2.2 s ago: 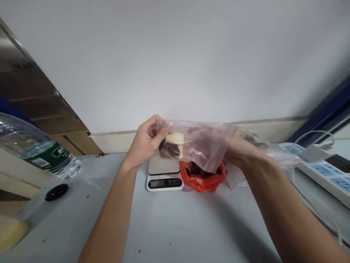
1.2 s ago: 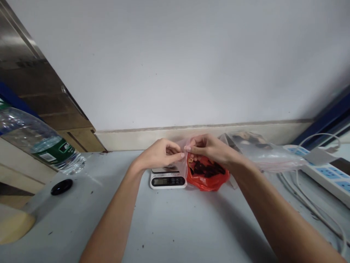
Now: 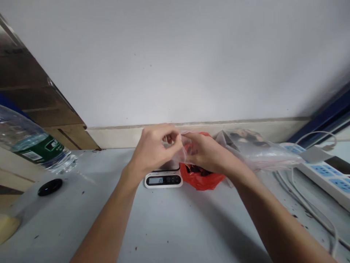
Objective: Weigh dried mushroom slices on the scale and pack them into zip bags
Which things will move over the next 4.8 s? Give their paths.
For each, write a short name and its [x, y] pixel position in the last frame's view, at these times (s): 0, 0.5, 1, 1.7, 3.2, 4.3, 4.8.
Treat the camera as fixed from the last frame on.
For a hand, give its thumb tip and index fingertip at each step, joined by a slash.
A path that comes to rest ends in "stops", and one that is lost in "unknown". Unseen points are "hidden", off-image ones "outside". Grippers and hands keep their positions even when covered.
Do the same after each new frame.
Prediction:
clear zip bag: [179, 150] [188, 135] [206, 125] [127, 158] [138, 167] hidden hidden
clear zip bag: hidden hidden hidden hidden [272, 139] [171, 149] [169, 155]
left hand: [177, 136]/[178, 144] [177, 127]/[171, 120] [193, 115]/[192, 115] [121, 150]/[114, 155] [204, 141]/[206, 141] [173, 130]/[168, 134] [178, 143]/[173, 151]
right hand: [182, 156]/[175, 149] [217, 158]/[221, 168] [215, 149]/[211, 140] [133, 168]/[129, 174] [265, 121]/[267, 122] [183, 154]/[189, 158] [173, 158]/[186, 156]

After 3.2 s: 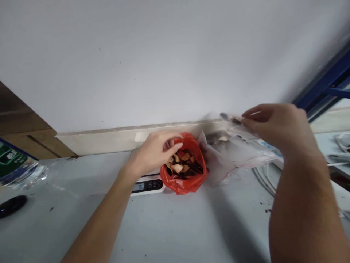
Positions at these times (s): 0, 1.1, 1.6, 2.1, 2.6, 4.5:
clear zip bag: [246, 139] [132, 162] [130, 169] [131, 165] [136, 143] [95, 177]
left hand: [182, 144]/[185, 144] [148, 135]/[143, 139] [153, 149]/[148, 158] [141, 155]/[134, 161] [134, 126]/[134, 133] [94, 165]/[82, 170]
right hand: [239, 121]/[241, 122] [158, 160]/[165, 164] [144, 167]/[162, 162] [161, 140]/[164, 146] [154, 156]/[150, 131] [106, 192]/[103, 199]

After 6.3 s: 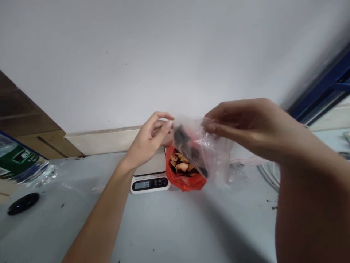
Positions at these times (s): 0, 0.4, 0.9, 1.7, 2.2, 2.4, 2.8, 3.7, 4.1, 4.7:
clear zip bag: [201, 148] [179, 147] [152, 146] [150, 161] [148, 155] [153, 156] [158, 137] [179, 130] [166, 137] [108, 151]
left hand: [173, 122]/[173, 119] [168, 123]/[168, 121] [144, 129]/[139, 123] [156, 159]/[150, 171] [141, 149]/[140, 157] [148, 152]/[146, 160] [141, 127]/[140, 118] [167, 113]/[163, 115] [151, 114]/[146, 125] [98, 150]/[97, 157]
right hand: [205, 126]/[205, 132] [182, 127]/[186, 129] [164, 153]/[177, 154] [144, 159]/[160, 162] [165, 151]/[167, 151] [163, 153]/[159, 158] [157, 154]/[156, 116] [190, 153]/[190, 150] [185, 143]/[192, 145] [123, 151]/[120, 155]

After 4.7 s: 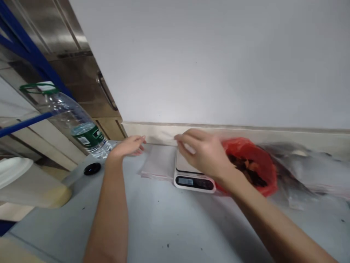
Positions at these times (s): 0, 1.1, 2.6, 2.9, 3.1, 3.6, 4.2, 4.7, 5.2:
clear zip bag: [161, 140] [163, 165] [169, 168] stops
clear zip bag: hidden hidden [287, 150] [234, 154] [232, 168] [236, 172] [233, 162] [245, 140] [286, 139]
left hand: [149, 138]/[147, 144] [173, 158]/[172, 144] [218, 118]/[196, 129] [190, 127]/[183, 126] [195, 142]/[188, 137] [211, 159]/[207, 164] [193, 146]/[193, 151] [193, 122]/[191, 114] [224, 124]/[212, 123]
right hand: [181, 143]/[175, 146] [186, 185]/[180, 187] [251, 120]/[241, 140] [225, 157]/[235, 162] [213, 160]/[227, 163] [208, 153]/[218, 161] [220, 152]/[228, 151] [222, 152]/[218, 117] [290, 166]/[298, 180]

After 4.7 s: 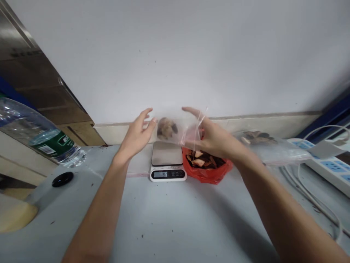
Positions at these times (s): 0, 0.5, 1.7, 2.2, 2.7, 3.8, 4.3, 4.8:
clear zip bag: [179, 129] [205, 124] [120, 159] [125, 162] [135, 164] [142, 160] stops
clear zip bag: hidden hidden hidden hidden hidden hidden [220, 125] [175, 131]
left hand: [157, 119]/[157, 112] [181, 118]/[175, 119] [126, 140]/[118, 151] [137, 158]/[143, 151] [149, 160]/[149, 147] [225, 166]/[216, 161] [195, 119]/[184, 122] [169, 121]/[160, 123]
right hand: [182, 143]/[180, 112] [227, 146]/[238, 157] [136, 155]/[132, 159] [136, 176]/[133, 181] unknown

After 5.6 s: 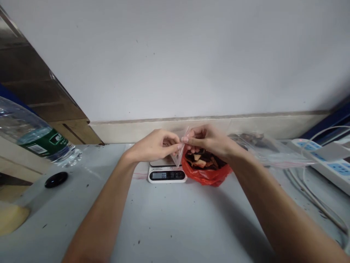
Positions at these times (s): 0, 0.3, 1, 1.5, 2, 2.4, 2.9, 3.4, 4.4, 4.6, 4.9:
clear zip bag: [178, 148] [176, 147] [190, 129] [216, 140] [226, 133] [220, 119] [164, 138] [115, 143] [132, 163] stops
left hand: [184, 148]/[179, 156] [170, 142]/[171, 148] [166, 115]/[164, 109] [191, 117]/[187, 114] [220, 106]/[218, 111] [201, 96]/[193, 102] [153, 127]/[145, 128] [118, 148]/[110, 155] [141, 158]/[146, 149] [145, 160]/[149, 148] [144, 158]/[148, 143]
right hand: [176, 145]/[189, 149] [186, 145]/[196, 149] [189, 142]/[188, 106] [237, 154]/[241, 164] [223, 147]/[216, 139] [216, 137]/[217, 138] [183, 136]/[184, 120] [133, 137]/[132, 139] [131, 181]/[124, 180] [134, 191]/[134, 192] [155, 189]/[145, 186]

